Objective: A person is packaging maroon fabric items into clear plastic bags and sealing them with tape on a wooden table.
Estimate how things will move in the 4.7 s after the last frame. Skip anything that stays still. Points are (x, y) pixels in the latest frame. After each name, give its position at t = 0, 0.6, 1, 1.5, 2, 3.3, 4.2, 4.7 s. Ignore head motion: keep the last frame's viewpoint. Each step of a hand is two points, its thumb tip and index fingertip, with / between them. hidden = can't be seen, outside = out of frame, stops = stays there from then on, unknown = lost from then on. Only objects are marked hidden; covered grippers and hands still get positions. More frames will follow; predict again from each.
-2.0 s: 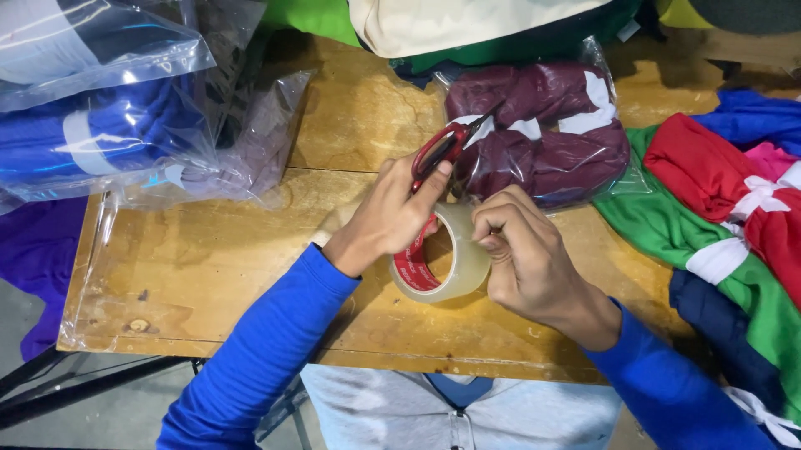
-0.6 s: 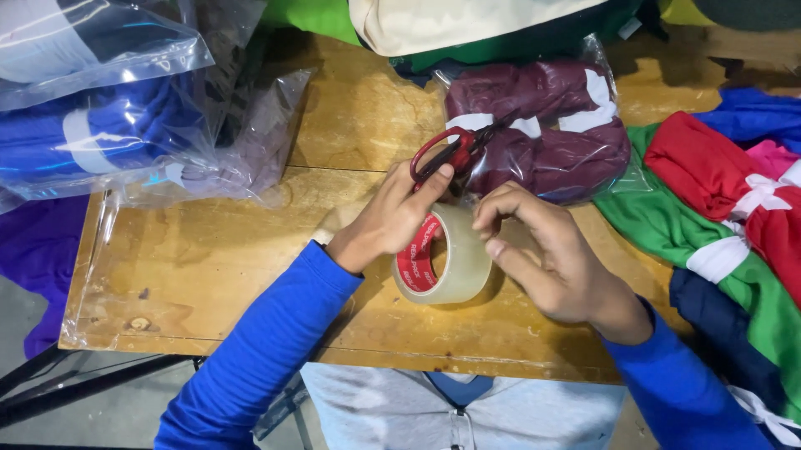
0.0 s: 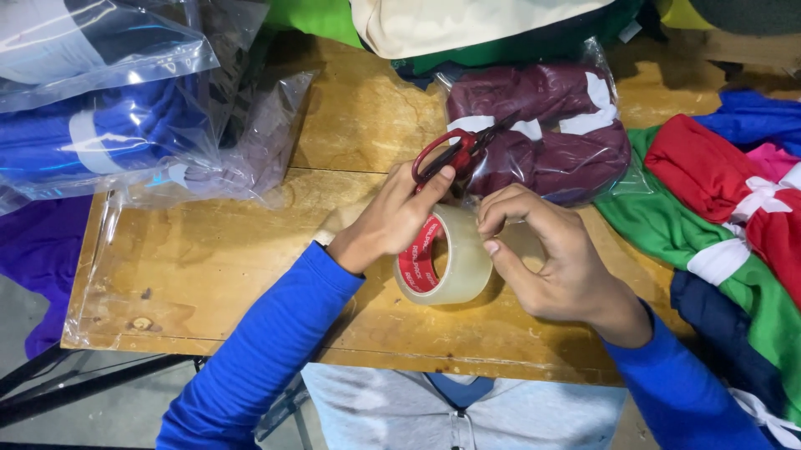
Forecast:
red-handled scissors: (461, 151) (459, 158) (495, 189) (505, 198) (530, 231) (567, 184) (547, 175) (536, 158)
clear packing tape roll: (444, 255) (454, 256) (454, 260) (459, 268) (474, 282) (426, 159) (422, 149) (417, 149)
left hand: (452, 164)/(461, 180) (452, 192)/(475, 146) (490, 226)/(501, 146) (496, 242)/(503, 158) (510, 259)/(520, 160) (427, 144)/(439, 127) (422, 135)/(435, 125) (413, 138)/(426, 115)
right hand: (490, 238)/(480, 230) (493, 215)/(489, 203) (491, 219)/(495, 206) (502, 228)/(507, 186) (489, 257)/(503, 219) (555, 163)/(545, 130) (559, 185)/(573, 109) (544, 197)/(585, 108)

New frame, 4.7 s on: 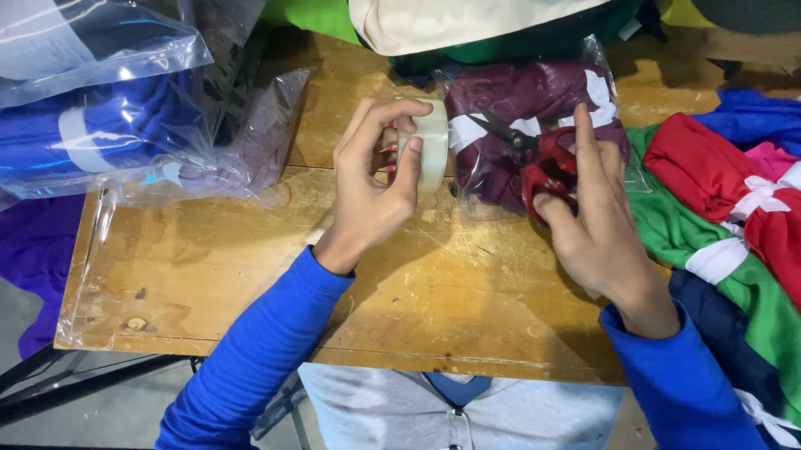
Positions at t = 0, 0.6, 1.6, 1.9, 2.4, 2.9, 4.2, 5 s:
red-handled scissors: (538, 156) (525, 173) (514, 177) (508, 184) (511, 184) (510, 188) (517, 194) (516, 191)
clear packing tape roll: (418, 146) (404, 142) (411, 129) (411, 130) (421, 145) (429, 158) (431, 173) (432, 176)
left hand: (414, 136)/(428, 112) (405, 130)/(416, 128) (389, 148)/(418, 151) (407, 137)/(419, 148) (427, 147)/(432, 157) (438, 165)/(444, 172) stops
right hand: (546, 195)/(588, 105) (526, 208)/(538, 123) (516, 206)/(525, 128) (513, 218)/(519, 137) (514, 218)/(523, 131) (515, 226)/(520, 145) (524, 223)/(531, 152) (526, 229)/(530, 143)

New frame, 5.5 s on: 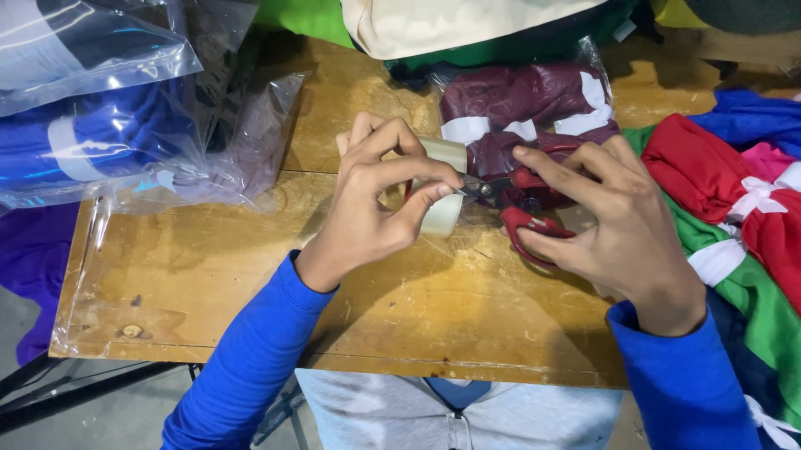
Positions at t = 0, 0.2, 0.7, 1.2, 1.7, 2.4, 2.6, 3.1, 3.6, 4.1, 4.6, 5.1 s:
red-handled scissors: (511, 198) (508, 198) (506, 196) (504, 199) (504, 205) (505, 213) (505, 215) (569, 143) (651, 130) (655, 136) (620, 158) (620, 158)
clear packing tape roll: (434, 186) (434, 187) (433, 188) (430, 186) (436, 189) (436, 190) (431, 194) (424, 190) (411, 154) (410, 144) (373, 125) (359, 126)
left hand: (453, 185)/(460, 183) (453, 185)/(463, 186) (452, 201)/(457, 167) (441, 178)/(436, 179) (453, 188)/(446, 190) (446, 185)/(451, 197) (447, 187)/(447, 184) (470, 214)/(462, 147) (431, 149)/(423, 109) (414, 151)/(435, 123) (349, 131)/(361, 76) (452, 191)/(476, 153)
right hand: (519, 230)/(519, 150) (517, 231)/(516, 152) (517, 232)/(518, 151) (516, 234)/(515, 153) (509, 236)/(511, 162) (517, 241)/(518, 175) (510, 239)/(511, 178) (568, 172)/(607, 99) (632, 165)/(715, 129) (658, 167)/(677, 126) (571, 162)/(613, 123) (566, 143)/(631, 87)

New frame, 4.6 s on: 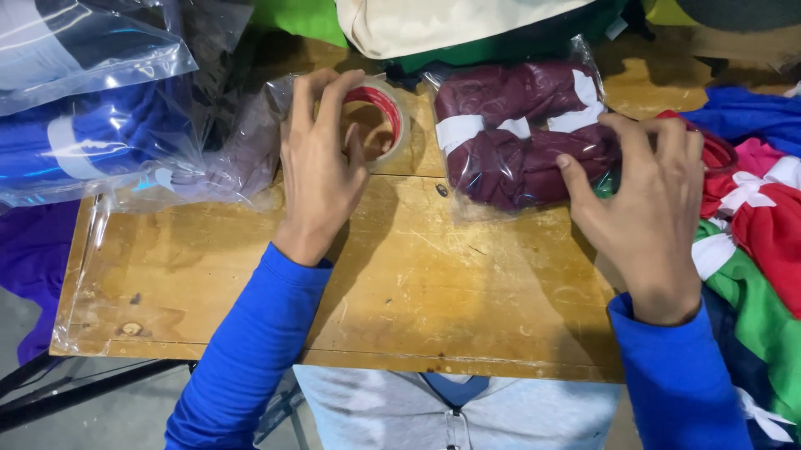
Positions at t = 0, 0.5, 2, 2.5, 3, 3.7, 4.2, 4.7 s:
clear bag of maroon fabric: (526, 134) (524, 132) (523, 145) (513, 112) (500, 160) (489, 179) (483, 188) (486, 192)
left hand: (345, 130)/(356, 76) (446, 188)/(469, 150) (460, 184)/(454, 147) (387, 131)/(378, 97) (415, 166)/(435, 133) (380, 121)/(377, 87) (370, 115)/(361, 71) (385, 121)/(354, 74)
right hand: (564, 158)/(606, 120) (559, 140)/(622, 85) (562, 108)/(593, 67) (496, 182)/(532, 157) (548, 213)/(505, 203) (521, 254)/(480, 237) (476, 266)/(477, 237) (528, 105)/(539, 77)

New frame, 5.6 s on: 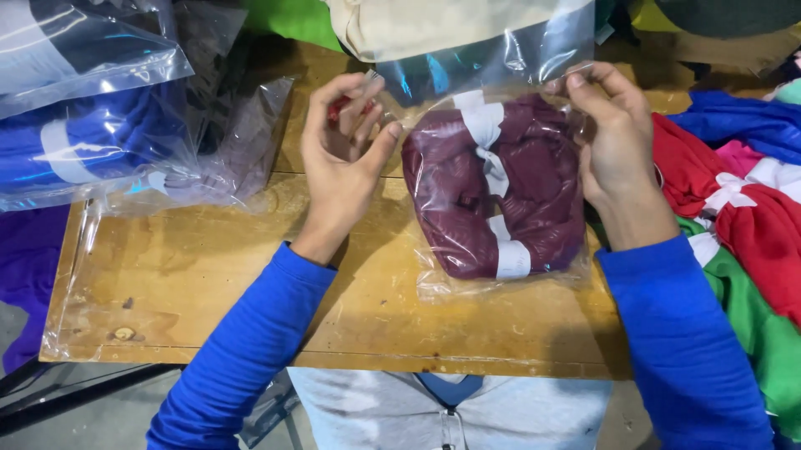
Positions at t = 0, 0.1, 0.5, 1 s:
left hand: (395, 128)/(359, 83) (404, 129)/(367, 81) (397, 122)/(365, 76) (398, 113)/(359, 80)
right hand: (566, 82)/(572, 77) (577, 75)/(581, 74) (569, 94)/(579, 75) (569, 88)/(593, 68)

